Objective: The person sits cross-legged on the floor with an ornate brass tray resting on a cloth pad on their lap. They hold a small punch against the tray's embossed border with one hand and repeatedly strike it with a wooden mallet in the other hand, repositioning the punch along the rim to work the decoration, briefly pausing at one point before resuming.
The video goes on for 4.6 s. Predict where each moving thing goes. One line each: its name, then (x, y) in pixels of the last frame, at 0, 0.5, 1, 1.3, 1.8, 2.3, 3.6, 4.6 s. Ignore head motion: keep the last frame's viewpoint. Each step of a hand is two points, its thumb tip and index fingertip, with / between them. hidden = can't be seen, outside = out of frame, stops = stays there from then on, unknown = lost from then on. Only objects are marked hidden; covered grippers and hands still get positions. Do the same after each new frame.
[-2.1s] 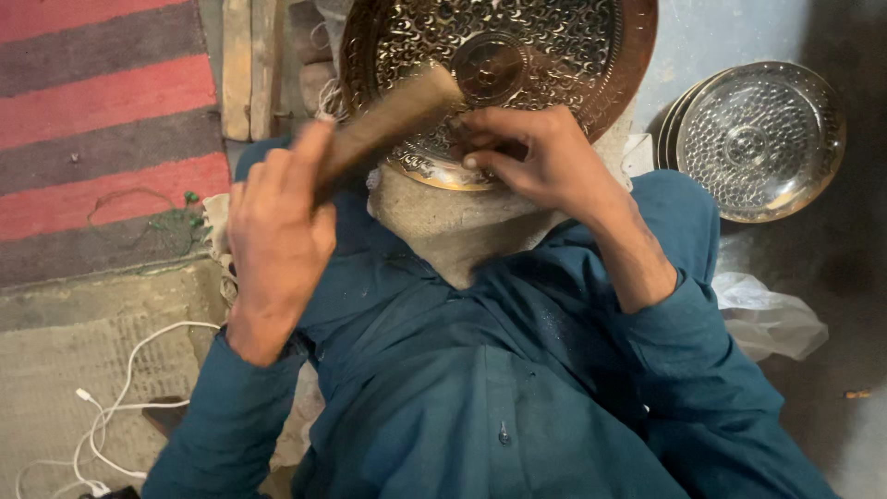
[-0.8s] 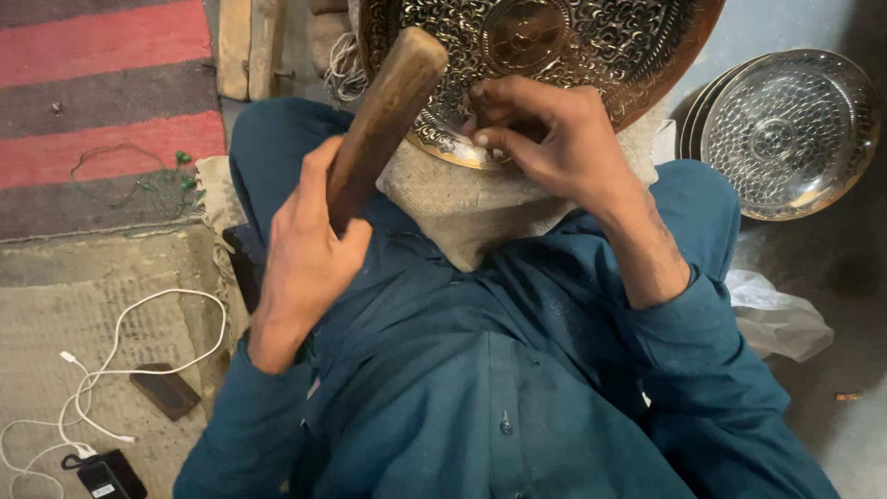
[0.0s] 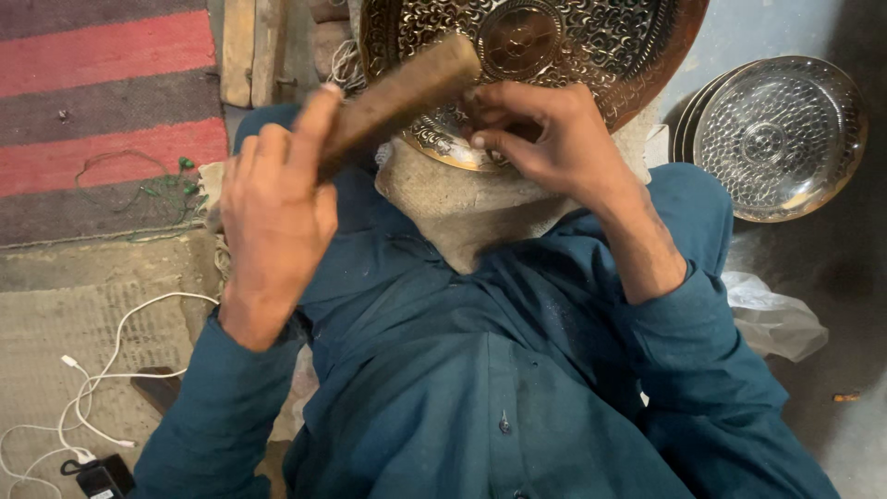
wooden mallet: (377, 118) (345, 95) (357, 103) (341, 107) (381, 118) (331, 102) (383, 116) (391, 134)
left hand: (318, 184)/(328, 94) (331, 177)/(322, 85) (334, 182)/(326, 96) (334, 187)/(309, 107) (327, 189)/(331, 100) (329, 172)/(295, 88) (358, 192)/(338, 107) (344, 208)/(348, 129)
right hand: (484, 140)/(472, 93) (480, 141)/(471, 96) (480, 141)/(466, 95) (481, 140)/(468, 95) (480, 140)/(470, 94) (482, 141)/(467, 94) (502, 136)/(491, 92) (500, 142)/(488, 97)

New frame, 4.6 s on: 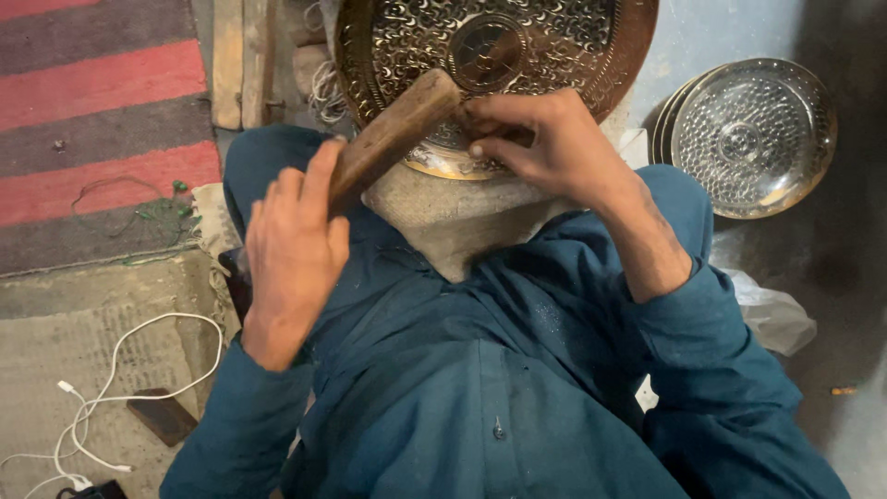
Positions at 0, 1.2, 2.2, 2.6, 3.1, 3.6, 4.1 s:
wooden mallet: (374, 148) (362, 125) (395, 157) (381, 145) (382, 147) (342, 123) (384, 308)
small metal punch: (467, 122) (461, 124) (480, 124) (473, 121) (470, 123) (469, 124) (726, 37)
left hand: (332, 222)/(332, 145) (343, 209)/(319, 129) (360, 231)/(352, 160) (350, 223)/(335, 157) (345, 219)/(334, 153) (343, 200)/(310, 129) (353, 348)/(368, 297)
right hand: (479, 151)/(465, 109) (477, 150)/(460, 109) (487, 149)/(480, 119) (484, 149)/(473, 106) (486, 155)/(475, 119) (484, 152)/(468, 112) (704, 26)/outside

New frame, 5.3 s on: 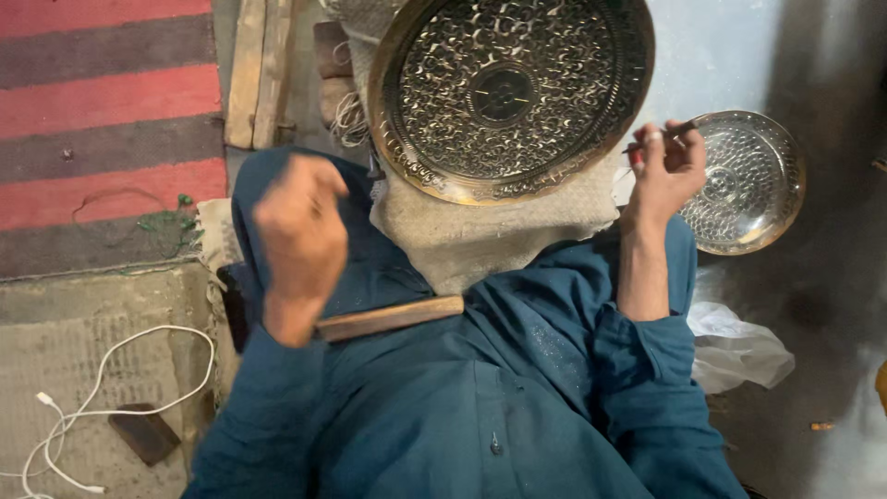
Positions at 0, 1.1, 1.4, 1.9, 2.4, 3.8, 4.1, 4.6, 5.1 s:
wooden mallet: (388, 317) (385, 299) (342, 190) (380, 137) (369, 149) (379, 136) (379, 130) (368, 133) (362, 143)
small metal punch: (663, 136) (477, 149) (475, 148) (475, 147) (472, 152) stops
left hand: (323, 168)/(331, 181) (354, 349)/(346, 305) (327, 256)/(315, 199) (329, 204)/(343, 114) (307, 179)/(346, 104) (327, 198)/(335, 110) (316, 187)/(330, 106) (308, 188)/(333, 97) (321, 215)/(318, 132)
right hand: (658, 90)/(678, 82) (472, 168)/(476, 129) (472, 163)/(473, 128) (470, 165)/(473, 130) (469, 167)/(470, 127) (471, 168)/(473, 129) (470, 166)/(472, 129) (470, 169)/(474, 132) (469, 171)/(464, 135)

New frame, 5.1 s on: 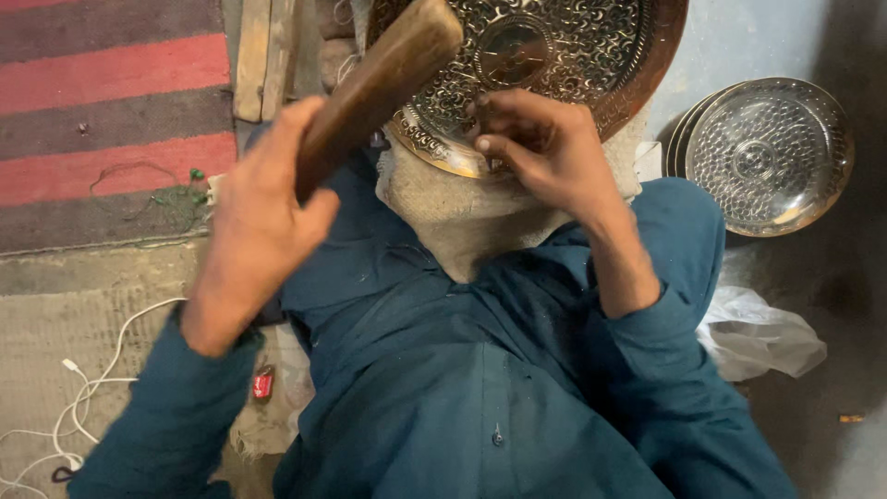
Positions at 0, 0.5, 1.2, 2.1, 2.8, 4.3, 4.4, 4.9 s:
wooden mallet: (360, 104) (355, 102) (366, 90) (366, 80) (384, 125) (396, 120) (390, 111) (399, 125)
left hand: (322, 185)/(316, 95) (343, 185)/(318, 96) (341, 178)/(329, 81) (343, 171)/(323, 75) (328, 185)/(344, 104) (347, 190)/(348, 107) (358, 190)/(348, 99) (339, 182)/(354, 107)
right hand: (480, 141)/(475, 102) (482, 144)/(484, 98) (481, 144)/(479, 102) (482, 145)/(477, 104) (486, 143)/(475, 104) (494, 140)/(493, 101) stops

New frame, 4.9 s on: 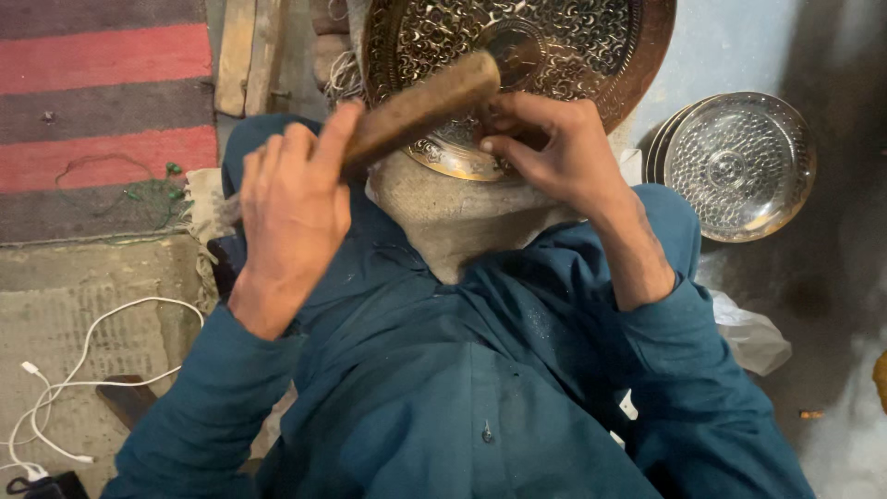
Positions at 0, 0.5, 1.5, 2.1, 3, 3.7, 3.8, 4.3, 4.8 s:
wooden mallet: (391, 125) (375, 117) (368, 101) (373, 96) (354, 98) (364, 142) (386, 154) (379, 106) (389, 100)
left hand: (329, 180)/(346, 105) (322, 190)/(323, 109) (351, 187)/(324, 101) (348, 184)/(328, 105) (347, 182)/(316, 98) (359, 211)/(341, 150) (372, 222)/(359, 162) (362, 192)/(339, 119) (363, 189)/(342, 101)
right hand: (486, 145)/(483, 107) (489, 143)/(486, 102) (495, 147)/(490, 106) (495, 146)/(488, 107) (496, 147)/(481, 110) (509, 141)/(504, 107) stops

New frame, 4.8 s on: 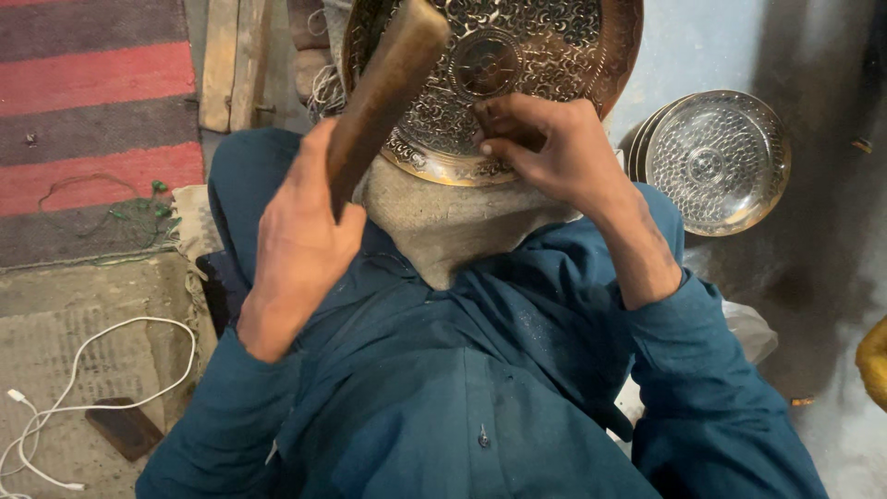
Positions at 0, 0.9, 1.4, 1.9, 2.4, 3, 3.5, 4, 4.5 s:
wooden mallet: (371, 111) (348, 105) (356, 108) (354, 123) (390, 149) (390, 136) (391, 151) stops
left hand: (350, 199)/(325, 114) (345, 189)/(307, 107) (349, 196)/(318, 113) (341, 201)/(317, 131) (341, 217)/(343, 149) (340, 210)/(343, 136) (367, 227)/(355, 158) (343, 223)/(342, 127) (348, 215)/(348, 139)

